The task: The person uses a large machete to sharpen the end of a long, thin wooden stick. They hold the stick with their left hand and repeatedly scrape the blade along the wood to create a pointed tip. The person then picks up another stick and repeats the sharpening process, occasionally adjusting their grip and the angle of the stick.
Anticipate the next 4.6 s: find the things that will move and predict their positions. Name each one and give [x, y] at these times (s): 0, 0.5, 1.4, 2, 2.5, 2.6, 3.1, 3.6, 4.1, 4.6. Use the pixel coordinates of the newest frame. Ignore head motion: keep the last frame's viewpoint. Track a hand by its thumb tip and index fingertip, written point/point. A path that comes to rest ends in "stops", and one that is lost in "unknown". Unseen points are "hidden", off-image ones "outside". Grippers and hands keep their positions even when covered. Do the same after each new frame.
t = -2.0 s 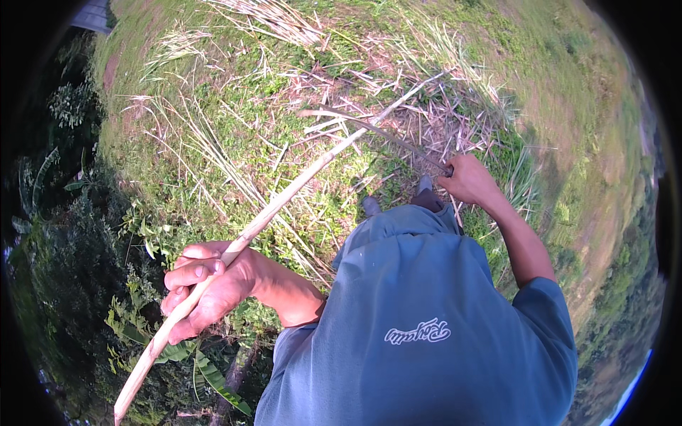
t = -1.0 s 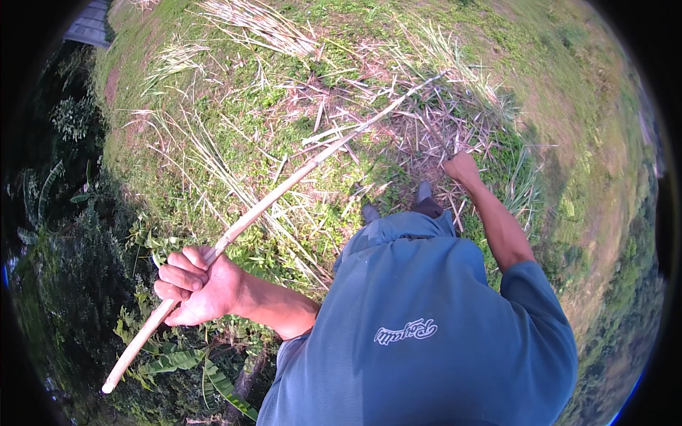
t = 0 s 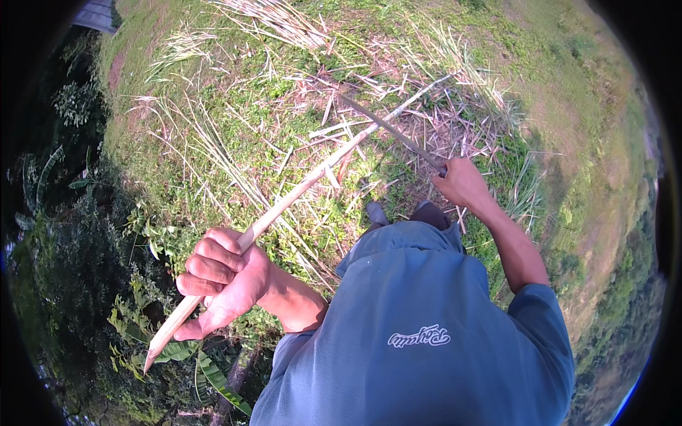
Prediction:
long thin cane stick: [306, 184] [326, 165] [332, 165] [342, 178] [342, 181] [341, 177] [339, 174] [333, 173] [292, 165] [310, 145]
machete with wooden handle: [390, 129] [372, 139] [322, 190] [417, 127] [448, 148] [451, 140] [334, 208] [367, 173] [326, 158] [337, 135]
left hand: [180, 339]/[216, 288] [193, 323]/[236, 264] [185, 334]/[209, 285] [189, 338]/[231, 297] [176, 341]/[217, 307] [171, 334]/[213, 304] [175, 338]/[224, 302] [170, 315]/[226, 288] [172, 299]/[168, 245] [226, 201]/[220, 195]
right hand: [435, 181]/[445, 178] [428, 190]/[436, 188] [428, 214]/[439, 208] [451, 178]/[458, 177] [463, 178]/[470, 180] [465, 175]/[472, 177] [440, 226]/[449, 217] [455, 207]/[462, 202] [419, 212]/[430, 208] [405, 195]/[415, 195]

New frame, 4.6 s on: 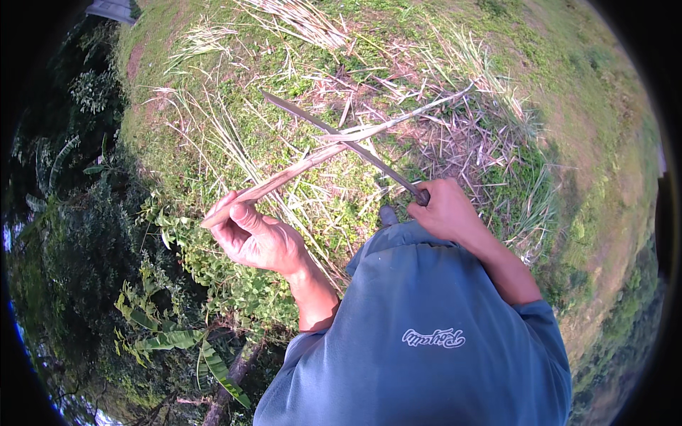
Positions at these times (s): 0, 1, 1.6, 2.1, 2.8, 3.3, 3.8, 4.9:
long thin cane stick: [320, 157] [389, 144] [386, 143] [402, 147] [373, 132] [382, 134] [389, 151] [434, 138]
machete with wooden handle: [350, 144] [407, 134] [431, 120] [428, 124] [350, 145] [319, 169] [437, 92] [459, 91]
left hand: [236, 208]/[231, 201] [303, 242]/[288, 207] [287, 188]/[273, 190] [302, 197]/[287, 209] [257, 180]/[270, 190] [269, 184]/[284, 193] [344, 207]/[325, 176] [363, 191]/[374, 187]
right hand: [413, 208]/[424, 208] [470, 196]/[475, 192] [462, 182]/[470, 184] [459, 185]/[468, 187] [418, 217]/[427, 215] [421, 230]/[433, 231] [412, 116]/[416, 134] [437, 111]/[439, 121]

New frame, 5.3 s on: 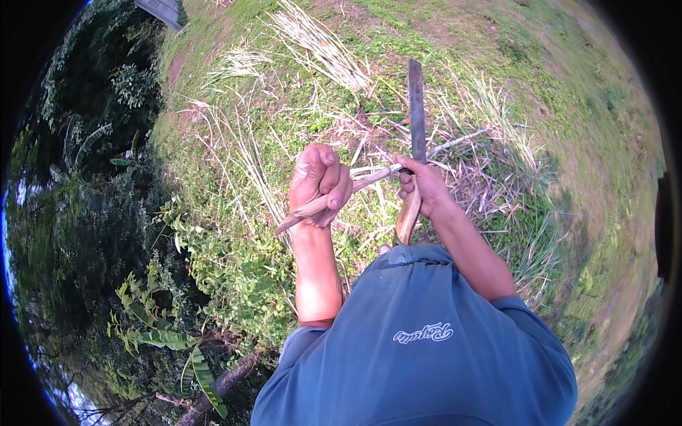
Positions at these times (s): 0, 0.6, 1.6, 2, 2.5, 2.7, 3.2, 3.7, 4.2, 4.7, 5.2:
long thin cane stick: [378, 175] [385, 186] [365, 190] [372, 186] [366, 179] [377, 164] [396, 163] [385, 161] [399, 143] [384, 144] [397, 149]
machete with wooden handle: [418, 135] [412, 144] [396, 157] [405, 150] [401, 146] [363, 127] [412, 153] [395, 162] [373, 154] [340, 155] [323, 155]
left hand: [306, 156]/[329, 165] [314, 216]/[330, 219] [330, 132]/[327, 152] [235, 213]/[255, 192] [235, 245]/[282, 249] [248, 246]/[290, 244] [274, 255]/[294, 247] [247, 216]/[279, 233] [255, 219]/[268, 188] [249, 194]/[260, 164] [277, 167]/[294, 157]
right hand: [399, 157]/[401, 164] [396, 169]/[401, 176] [375, 178]/[381, 185] [382, 172]/[386, 179] [383, 172]/[388, 185] [406, 210]/[422, 217] [447, 211]/[456, 213] [425, 225]/[432, 228] [409, 227]/[418, 228] [397, 225]/[406, 225] [395, 226]/[406, 227]

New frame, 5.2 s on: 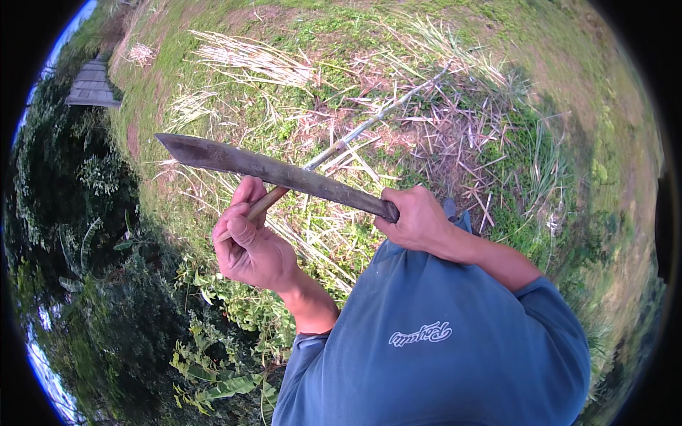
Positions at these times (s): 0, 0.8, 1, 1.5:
long thin cane stick: [341, 143] [325, 150] [322, 147] [316, 153]
machete with wooden handle: [282, 174] [318, 155] [309, 152] [337, 135]
left hand: [229, 221]/[243, 200] [213, 216]/[235, 209] [206, 218]/[227, 206] [208, 230]/[214, 214]
right hand: [383, 212]/[395, 208] [388, 207]/[400, 206] [382, 203]/[393, 203] [383, 191]/[393, 191]

